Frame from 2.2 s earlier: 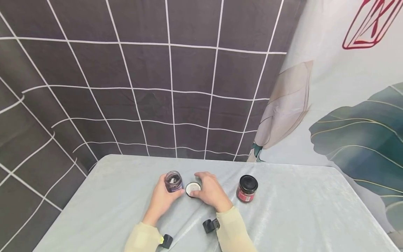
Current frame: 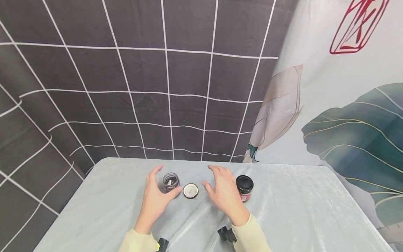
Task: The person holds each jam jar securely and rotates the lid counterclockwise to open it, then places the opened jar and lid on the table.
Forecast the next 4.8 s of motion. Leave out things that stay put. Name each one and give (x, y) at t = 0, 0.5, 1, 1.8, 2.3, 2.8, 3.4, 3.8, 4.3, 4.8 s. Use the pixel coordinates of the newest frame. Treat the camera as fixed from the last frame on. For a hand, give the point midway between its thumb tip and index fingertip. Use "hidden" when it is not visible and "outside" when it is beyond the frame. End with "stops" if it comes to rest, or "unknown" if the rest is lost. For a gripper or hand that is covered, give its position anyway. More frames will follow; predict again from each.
left hand: (172, 177) (177, 177) (183, 175) (195, 176) (204, 177) (212, 180) (219, 183) (222, 185) (228, 188) (235, 190)
right hand: (209, 175) (220, 173) (230, 174) (239, 175) (244, 176) (245, 176) (243, 177) stops

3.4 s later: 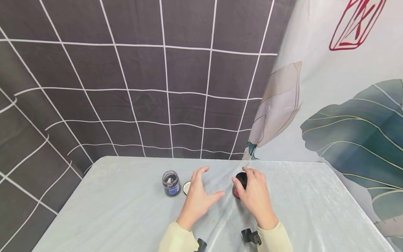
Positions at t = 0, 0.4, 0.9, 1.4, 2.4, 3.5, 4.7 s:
left hand: (219, 181) (222, 182) (227, 186) (235, 188) (243, 188) (245, 184) (243, 181)

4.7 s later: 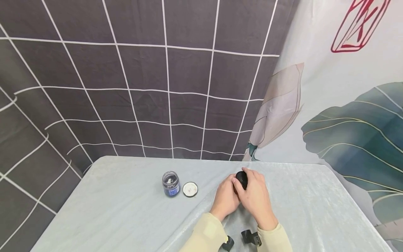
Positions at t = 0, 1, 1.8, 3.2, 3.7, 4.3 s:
left hand: (243, 182) (240, 182) (239, 182) (236, 180) stops

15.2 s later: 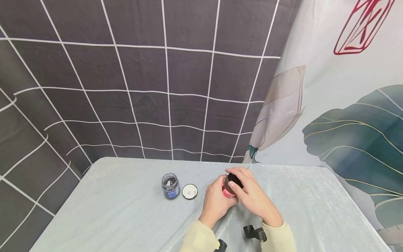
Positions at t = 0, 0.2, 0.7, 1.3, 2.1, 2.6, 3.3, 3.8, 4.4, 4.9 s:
black jar lid: (236, 181) (236, 180) (236, 180) (237, 179) (238, 177) (238, 176) (240, 174) (241, 174) (244, 173) (245, 173)
left hand: (238, 188) (238, 188) (237, 189) (237, 189) (237, 188) (235, 187) (234, 185) (234, 183) stops
right hand: (231, 177) (230, 177) (232, 177) (232, 177) (234, 174) (235, 174) (238, 171) (238, 171) (241, 171) (244, 171)

